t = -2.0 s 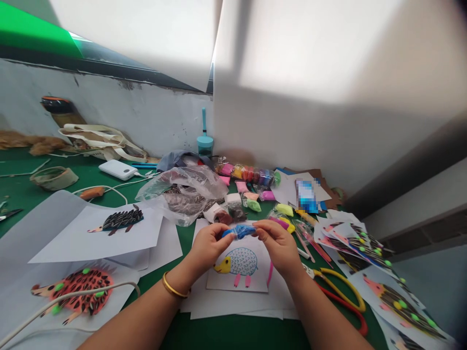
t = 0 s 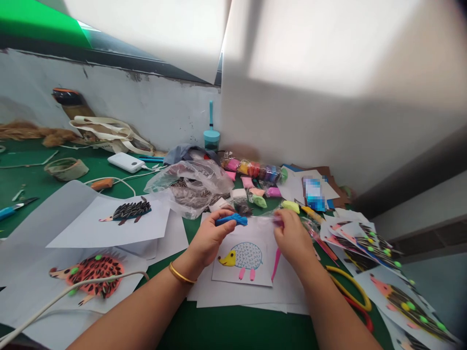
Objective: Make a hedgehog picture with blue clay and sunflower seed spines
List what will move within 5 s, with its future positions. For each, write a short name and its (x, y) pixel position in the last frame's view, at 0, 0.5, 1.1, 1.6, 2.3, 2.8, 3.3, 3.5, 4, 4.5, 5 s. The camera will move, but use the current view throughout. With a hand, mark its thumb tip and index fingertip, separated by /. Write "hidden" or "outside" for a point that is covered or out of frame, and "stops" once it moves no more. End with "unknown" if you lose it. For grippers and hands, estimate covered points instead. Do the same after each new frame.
blue clay lump: (232, 220) (248, 232) (246, 235) (243, 238) (247, 236) (247, 231) (218, 218) (218, 218) (233, 225) (231, 229) (239, 229)
left hand: (236, 221)/(232, 214) (252, 242)/(246, 226) (248, 241)/(250, 228) (246, 240)/(248, 237) (243, 239)/(249, 239) (242, 225)/(248, 225) (229, 218)/(228, 217) (228, 214)/(229, 211) (236, 230)/(239, 216) (234, 233)/(242, 219) (244, 236)/(246, 218)
right hand: (281, 226)/(275, 213) (250, 239)/(243, 224) (248, 235)/(241, 235) (248, 234)/(242, 238) (249, 233)/(252, 231) (257, 228)/(254, 223) (270, 218)/(268, 216) (272, 217)/(271, 214) (269, 220)/(269, 213) (265, 222)/(262, 208) (259, 228)/(248, 224)

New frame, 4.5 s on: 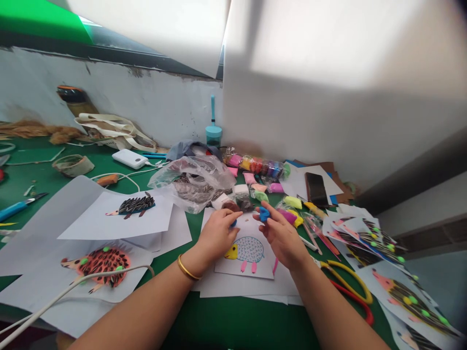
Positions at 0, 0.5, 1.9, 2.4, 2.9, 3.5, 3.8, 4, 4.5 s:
small clear plastic clay wrapper: hidden hidden (255, 219) (252, 222) (251, 221) (248, 221) (246, 223) (247, 223) (250, 226)
left hand: (236, 227)/(244, 214) (246, 229)/(248, 212) (243, 223)/(239, 206) (232, 213)/(231, 225) (244, 225)/(238, 213) (242, 224)/(244, 217) (244, 227)/(247, 222) (243, 226)/(248, 217) (247, 231)/(252, 221)
right hand: (267, 216)/(264, 203) (261, 222)/(250, 218) (255, 227)/(253, 218) (252, 231)/(249, 220) (250, 232)/(246, 221) stops

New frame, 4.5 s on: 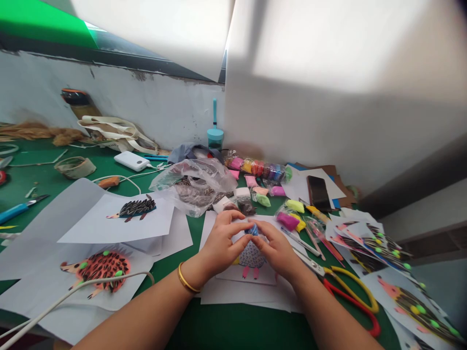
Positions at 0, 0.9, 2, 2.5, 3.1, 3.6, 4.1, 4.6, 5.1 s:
small clear plastic clay wrapper: (252, 230) (251, 229) (245, 228) (245, 236) (244, 231) (241, 228) (243, 232) (255, 226) (268, 213)
left hand: (249, 236)/(255, 225) (250, 236)/(251, 226) (251, 239)/(249, 223) (254, 243)/(254, 230) (254, 242)/(251, 228) (251, 236)/(249, 225) (250, 233)/(251, 229) (239, 221)/(243, 217) (232, 233)/(232, 227)
right hand: (251, 237)/(246, 223) (255, 234)/(250, 223) (254, 242)/(247, 224) (254, 244)/(244, 237) (256, 244)/(246, 227) (260, 239)/(254, 227) (252, 237)/(252, 237) (264, 226)/(263, 229) (273, 219)/(273, 207)

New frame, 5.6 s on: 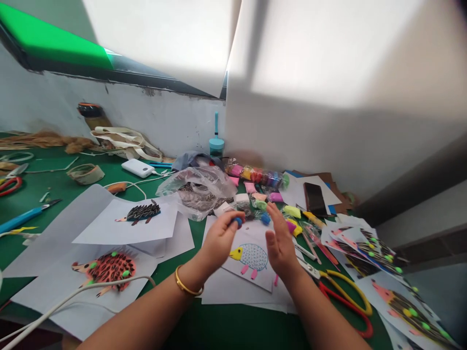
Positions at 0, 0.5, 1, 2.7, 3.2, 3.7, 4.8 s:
blue clay lump: (238, 222) (249, 227) (265, 234) hidden (251, 251) hidden hidden
left hand: (240, 224)/(246, 217) (228, 196)/(230, 196) (257, 204)/(277, 202) (229, 224)/(258, 218) (237, 229)/(259, 221) unknown
right hand: (268, 232)/(267, 208) (266, 251)/(253, 237) (263, 243)/(260, 204) (228, 269)/(224, 230) (243, 262)/(236, 221) (222, 294)/(217, 239) (202, 334)/(191, 276)

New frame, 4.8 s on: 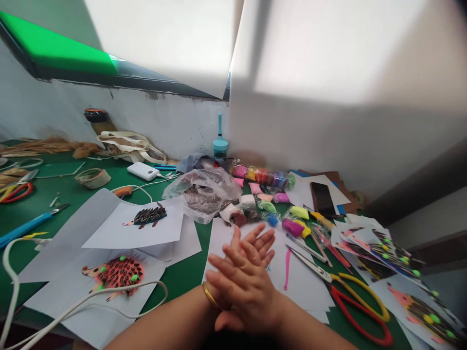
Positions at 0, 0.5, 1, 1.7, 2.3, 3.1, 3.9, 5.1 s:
blue clay lump: hidden hidden hidden hidden (262, 241) (235, 215) (241, 226) (261, 241)
white card with yellow-faced hedgehog drawing: (263, 261) (263, 261) (263, 261) (263, 261) (263, 261) (251, 264) (254, 267) (255, 270)
right hand: (213, 342)/(200, 281) (220, 318)/(210, 263) (223, 309)/(215, 257) (238, 269)/(237, 227) (259, 247)/(255, 236) (268, 251)/(262, 237) (276, 257)/(266, 247) (259, 246)/(255, 243)

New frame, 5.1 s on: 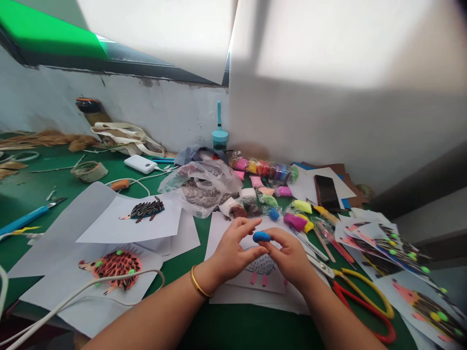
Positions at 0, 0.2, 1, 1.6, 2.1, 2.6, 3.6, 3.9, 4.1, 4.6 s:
left hand: (265, 249)/(265, 223) (263, 244)/(263, 235) (260, 241)/(259, 237) (258, 236)/(257, 229) (262, 241)/(262, 227) (262, 240)/(261, 228) (258, 235)/(258, 236) (260, 238)/(258, 223) (256, 233)/(257, 231) (262, 246)/(263, 239)

